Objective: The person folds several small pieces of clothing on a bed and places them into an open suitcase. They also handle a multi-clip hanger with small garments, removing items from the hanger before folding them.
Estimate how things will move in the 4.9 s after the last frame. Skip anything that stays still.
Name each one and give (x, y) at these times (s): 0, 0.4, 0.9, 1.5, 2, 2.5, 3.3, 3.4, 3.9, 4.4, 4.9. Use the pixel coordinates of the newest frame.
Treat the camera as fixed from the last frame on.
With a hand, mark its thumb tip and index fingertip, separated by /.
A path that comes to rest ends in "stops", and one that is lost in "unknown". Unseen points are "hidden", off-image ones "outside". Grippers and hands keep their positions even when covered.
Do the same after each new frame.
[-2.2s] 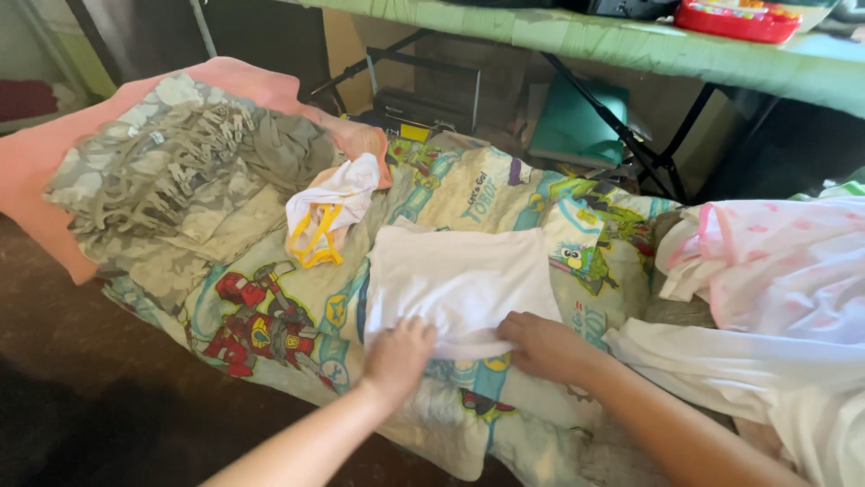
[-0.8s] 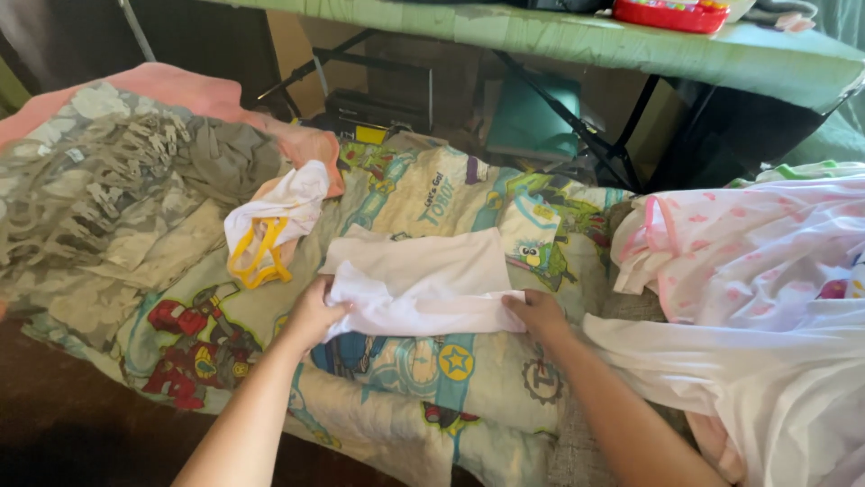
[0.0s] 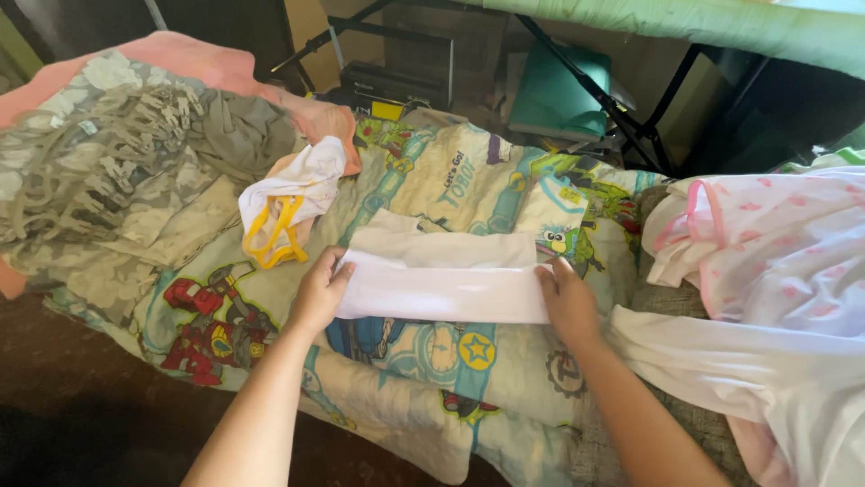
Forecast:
left hand: (353, 266)/(348, 256) (370, 265)/(364, 273) (363, 262)/(365, 238) (376, 268)/(368, 223) (455, 317)/(448, 282) (366, 276)/(339, 250) (357, 270)/(352, 270) (356, 269)/(351, 269) (352, 266)/(348, 268) (390, 223)/(369, 215) (385, 233)/(381, 222)
right hand: (541, 272)/(547, 271) (532, 279)/(538, 274) (528, 283)/(543, 280) (535, 280)/(545, 274) (457, 318)/(454, 281) (500, 291)/(514, 263) (402, 268)/(405, 252) (402, 272)/(401, 256) (446, 268)/(441, 257) (504, 242)/(506, 223) (508, 246)/(511, 234)

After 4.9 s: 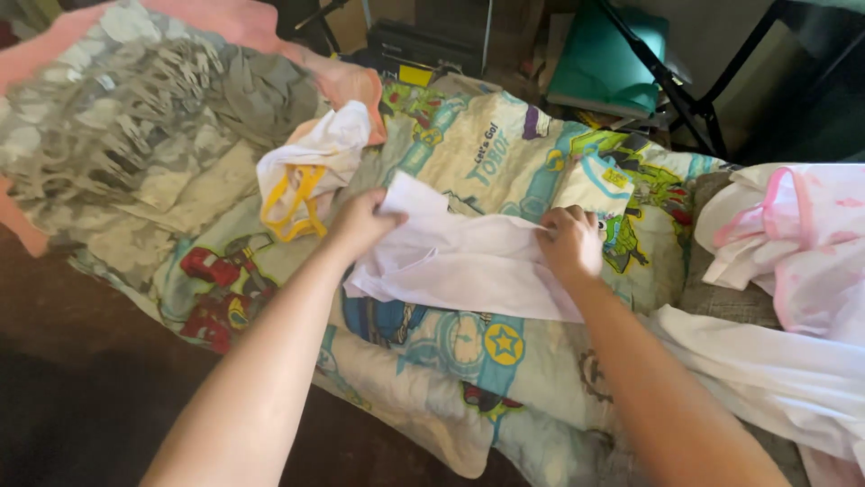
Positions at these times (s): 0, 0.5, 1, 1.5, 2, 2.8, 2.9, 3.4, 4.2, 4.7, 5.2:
small white shirt: (466, 261) (468, 290) (467, 291) (477, 293) (477, 296) (479, 287) (479, 286) (487, 280) (422, 277) (401, 280) (428, 283)
left hand: (405, 214)/(401, 200) (382, 287)/(388, 268) (389, 300)/(386, 284) (399, 281)/(389, 275) (407, 264)/(416, 232) (455, 292)/(436, 244) (457, 291)/(445, 244) (456, 293)/(444, 244) (394, 260)/(391, 246) (438, 280)/(438, 253) (412, 277)/(404, 243)
right hand: (542, 234)/(547, 222) (563, 296)/(560, 285) (539, 297)/(547, 278) (437, 292)/(439, 281) (472, 277)/(478, 246) (573, 260)/(589, 272) (564, 265)/(589, 263) (576, 251)/(593, 249) (436, 263)/(434, 241) (432, 303)/(434, 259) (461, 262)/(469, 251)

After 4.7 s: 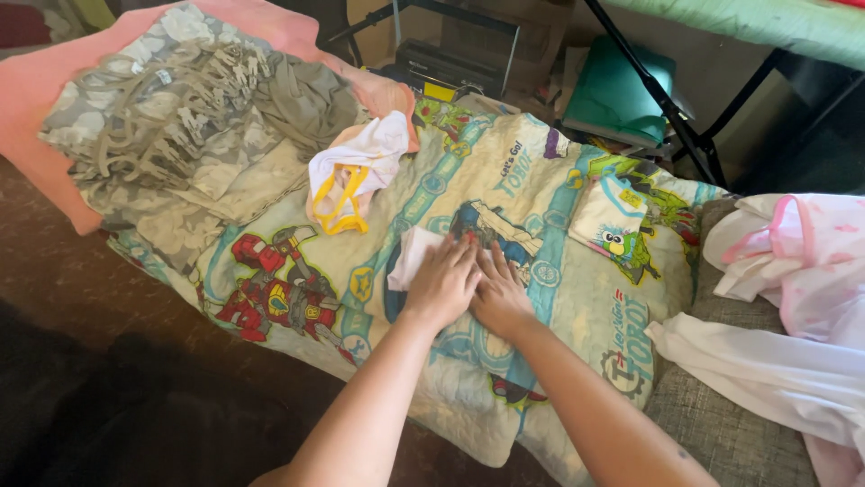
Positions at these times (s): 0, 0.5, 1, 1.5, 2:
small white shirt: (435, 265) (456, 271) (452, 276) (449, 272) (500, 254)
left hand: (471, 265)/(471, 242) (444, 264)/(437, 234) (427, 266)/(434, 242) (430, 271)/(430, 242) (429, 267)/(428, 235)
right hand: (462, 287)/(465, 249) (488, 254)/(493, 247) (460, 265)/(461, 266) (463, 259)/(461, 262) (523, 245)/(531, 252)

